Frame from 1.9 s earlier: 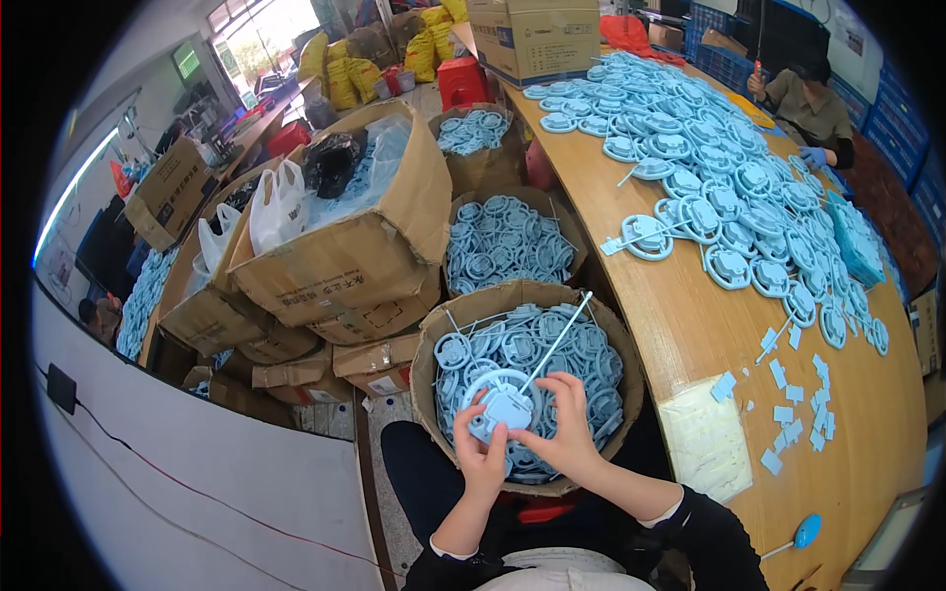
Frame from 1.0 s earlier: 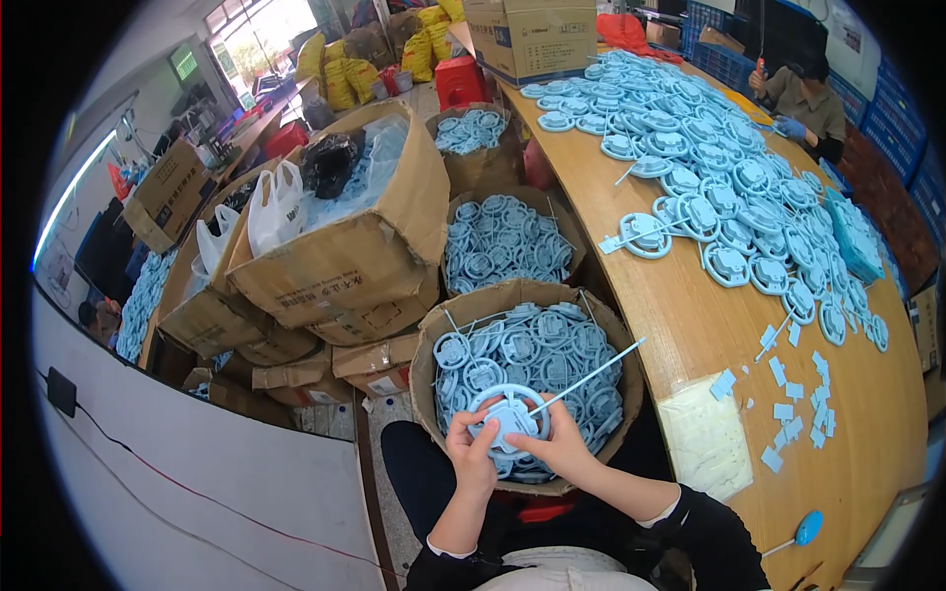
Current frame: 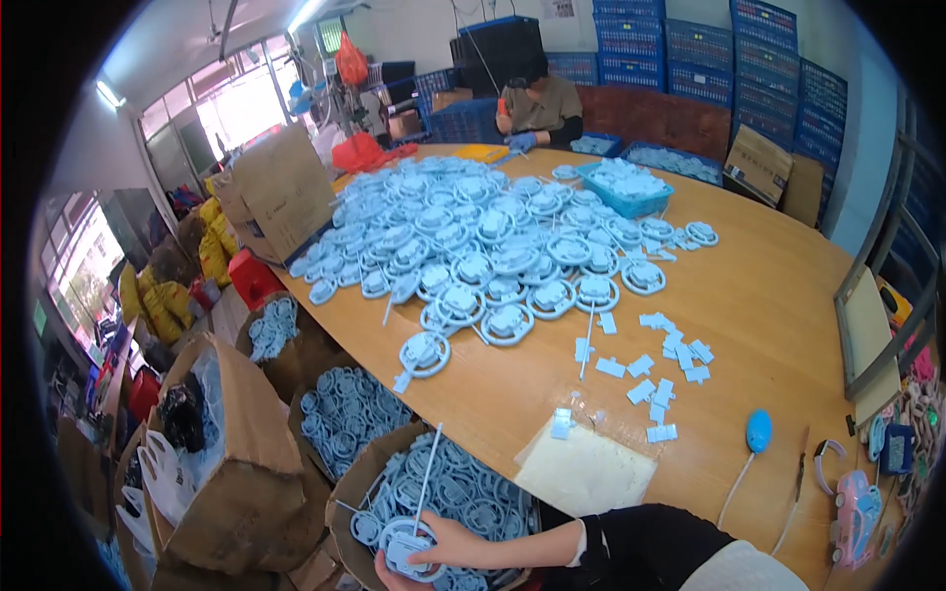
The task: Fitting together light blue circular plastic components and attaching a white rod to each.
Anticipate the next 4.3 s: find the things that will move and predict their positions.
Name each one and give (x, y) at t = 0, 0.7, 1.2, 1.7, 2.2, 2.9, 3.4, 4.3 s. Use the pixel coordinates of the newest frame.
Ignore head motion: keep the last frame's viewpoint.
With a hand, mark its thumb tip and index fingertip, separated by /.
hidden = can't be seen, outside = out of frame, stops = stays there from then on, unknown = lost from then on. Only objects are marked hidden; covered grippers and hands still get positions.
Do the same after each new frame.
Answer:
light blue plastic wheel with rod: (409, 548) (531, 213) hidden hidden hidden hidden hidden hidden
light blue plastic wheel with rod: hidden hidden hidden hidden (472, 561) (420, 559) (406, 572) (417, 572)
small light blue cover plate: (610, 366) (610, 366) (616, 373) (605, 372) (614, 367) (399, 585) (396, 576) (418, 574)
left hand: (389, 559)/(385, 545) (431, 551)/(428, 546) (483, 550)/(474, 551) (500, 559)/(486, 560) (469, 561)/(467, 555) (450, 581)/(401, 563) (438, 590)/(396, 576) outside/(402, 581)
right hand: (410, 558)/(413, 525) (542, 291)/(569, 273) (626, 391)/(630, 369) (617, 392)/(625, 379) (624, 376)/(629, 359) (445, 586)/(425, 585) (441, 580)/(417, 578) (430, 586)/(427, 553)

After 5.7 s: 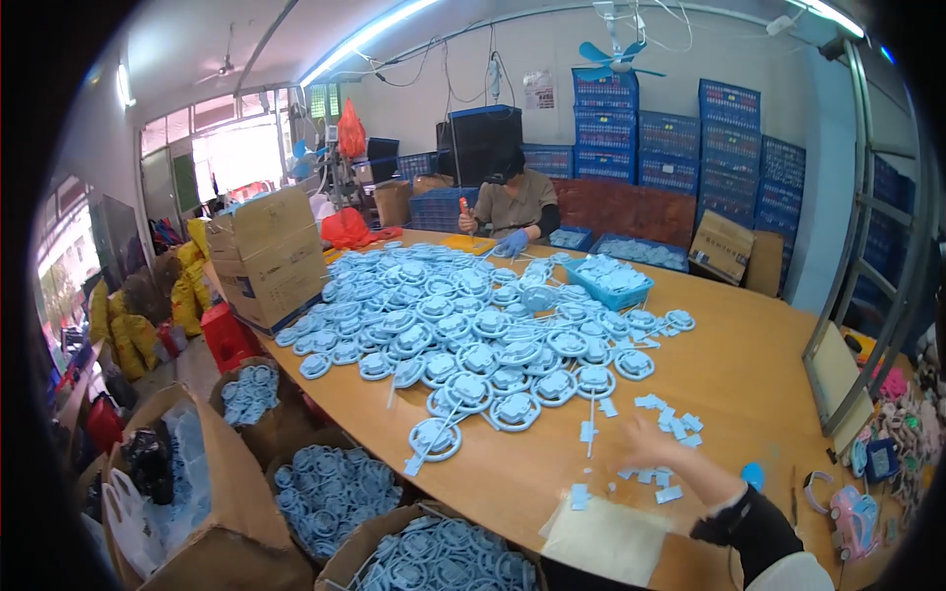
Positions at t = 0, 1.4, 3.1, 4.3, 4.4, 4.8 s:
small light blue cover plate: (668, 493) (597, 496) outside outside outside outside
left hand: outside (439, 525)/(448, 507) outside outside outside outside
right hand: (613, 470)/(621, 424) (601, 496)/(594, 493) outside/(459, 590) outside outside outside

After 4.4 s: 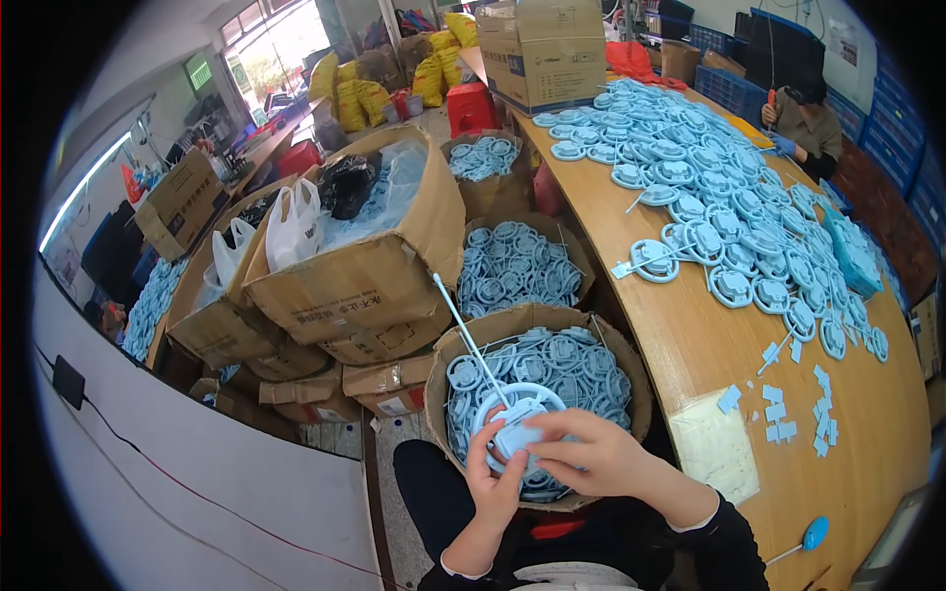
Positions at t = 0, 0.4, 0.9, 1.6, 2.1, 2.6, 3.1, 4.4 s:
light blue plastic wheel with rod: (520, 426) (522, 436) (524, 433) (777, 197) hidden hidden hidden hidden
light blue plastic wheel with rod: hidden hidden hidden hidden hidden (562, 443) (552, 436) (539, 431)
small light blue cover plate: (519, 434) (527, 442) (526, 436) (777, 197) hidden hidden hidden hidden
small light blue cover plate: (774, 412) (774, 412) (774, 412) (774, 412) (774, 412) (774, 403) (702, 390) (543, 433)
left hand: (523, 453)/(501, 421) (519, 462)/(497, 428) (520, 458)/(504, 428) (528, 435)/(523, 418) (536, 455)/(526, 439) (559, 446)/(547, 442) (537, 431)/(540, 421) (552, 471)/(524, 431)
right hand: (551, 466)/(540, 447) (557, 453)/(553, 404) (533, 456)/(542, 425) (794, 218)/(812, 249) (769, 438)/(795, 405) (778, 433)/(790, 415) (706, 430)/(719, 385) (551, 455)/(559, 407)

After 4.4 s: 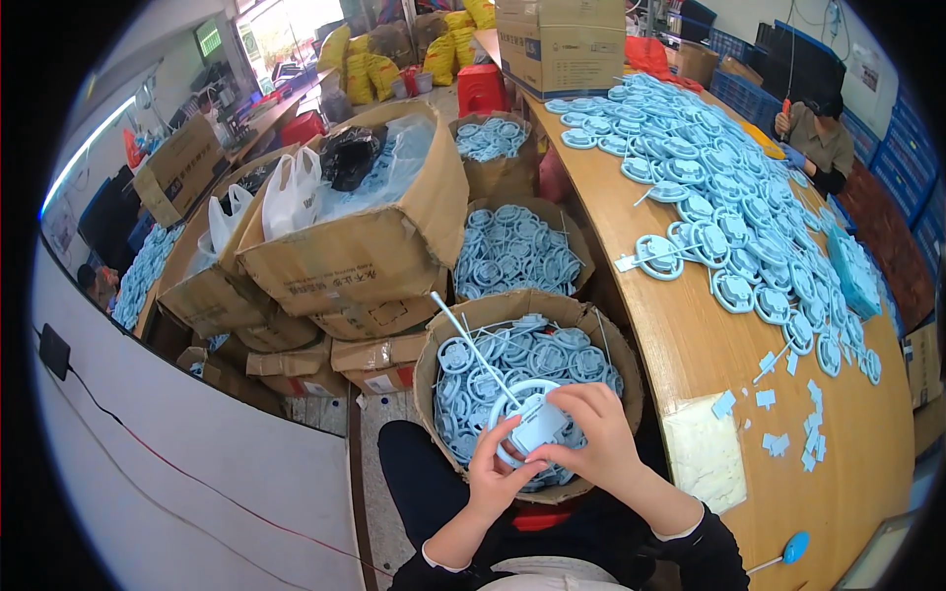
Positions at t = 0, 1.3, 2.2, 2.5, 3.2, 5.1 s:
light blue plastic wheel with rod: hidden hidden hidden hidden (556, 410) (525, 410)
small light blue cover plate: (540, 426) (558, 432) hidden hidden hidden hidden
small light blue cover plate: (723, 405) (723, 405) (723, 405) (723, 405) (721, 409) (553, 420)
left hand: (543, 464)/(518, 421) (536, 462)/(527, 423) (519, 440)/(510, 419) (534, 429)/(519, 403) (554, 423)/(545, 395) (543, 448)/(518, 405)
right hand: (544, 448)/(557, 399) (551, 444)/(567, 410) (742, 406)/(767, 371) (765, 428)/(779, 398) (722, 426)/(725, 402) (557, 426)/(558, 413)

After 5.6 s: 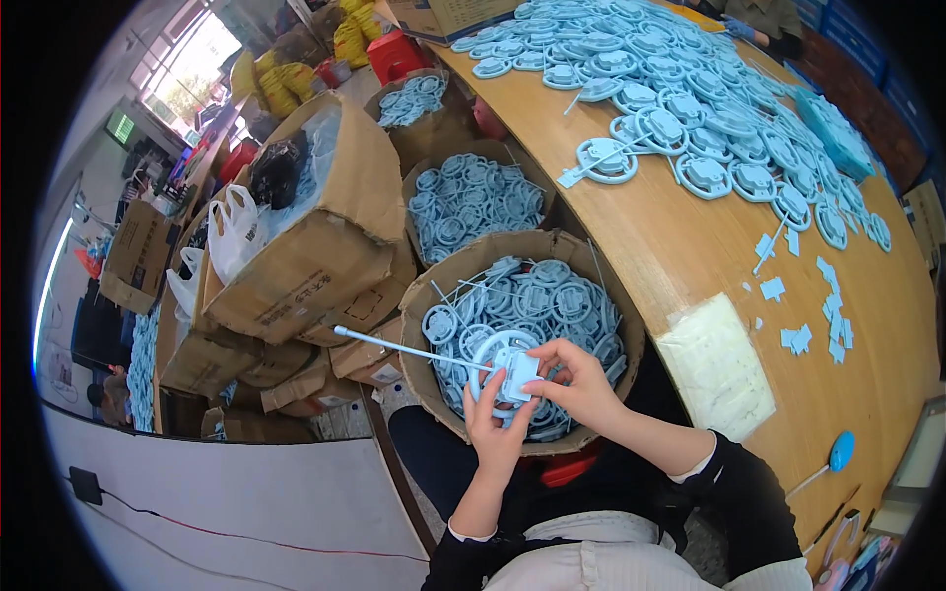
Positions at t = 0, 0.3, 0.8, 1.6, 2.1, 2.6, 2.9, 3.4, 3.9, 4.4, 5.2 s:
light blue plastic wheel with rod: hidden hidden hidden hidden hidden (573, 354) (526, 368) (464, 408) (481, 395) (503, 373) (507, 398)
small light blue cover plate: (789, 338) (789, 338) (789, 338) (789, 338) (789, 338) (797, 333) (783, 308) (547, 371) (500, 383) (516, 371) (510, 402)
left hand: (535, 400)/(503, 370) (524, 407)/(491, 373) (521, 411)/(499, 378) (523, 394)/(524, 389) (538, 373)/(526, 361) (579, 360)/(563, 347) (525, 372)/(513, 361) (455, 416)/(457, 394) (471, 411)/(476, 380) (515, 396)/(457, 360) (521, 425)/(497, 377)
right hand: (531, 391)/(533, 358) (534, 375)/(537, 331) (530, 383)/(532, 348) (760, 110)/(791, 132) (797, 364)/(815, 319) (803, 363)/(813, 345) (799, 328)/(805, 314) (570, 373)/(564, 369) (518, 386)/(514, 372) (528, 369)/(529, 352) (520, 398)/(509, 386)

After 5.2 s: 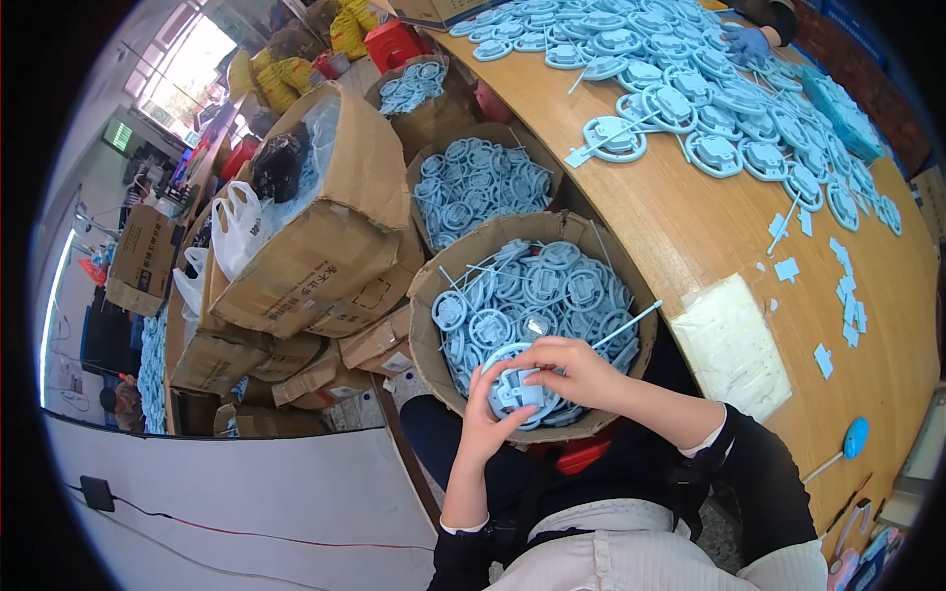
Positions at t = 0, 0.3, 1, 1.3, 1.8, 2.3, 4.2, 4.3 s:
light blue plastic wheel with rod: (520, 384) (526, 400) (531, 410) (535, 413) (528, 399) (522, 397) hidden hidden
small light blue cover plate: (523, 389) (529, 408) (529, 419) (535, 421) (528, 402) (518, 399) hidden hidden
left hand: (534, 411)/(509, 362) (536, 431)/(514, 376) (533, 441)/(520, 381) (531, 437)/(525, 386) (530, 416)/(521, 380) (521, 407)/(513, 378) (524, 357)/(504, 346) (520, 351)/(501, 340)
right hand: (533, 384)/(522, 372) (531, 394)/(522, 386) (527, 402)/(524, 398) (531, 404)/(529, 400) (528, 399)/(519, 359) (521, 400)/(518, 359) (791, 288)/(803, 246) (788, 309)/(801, 265)

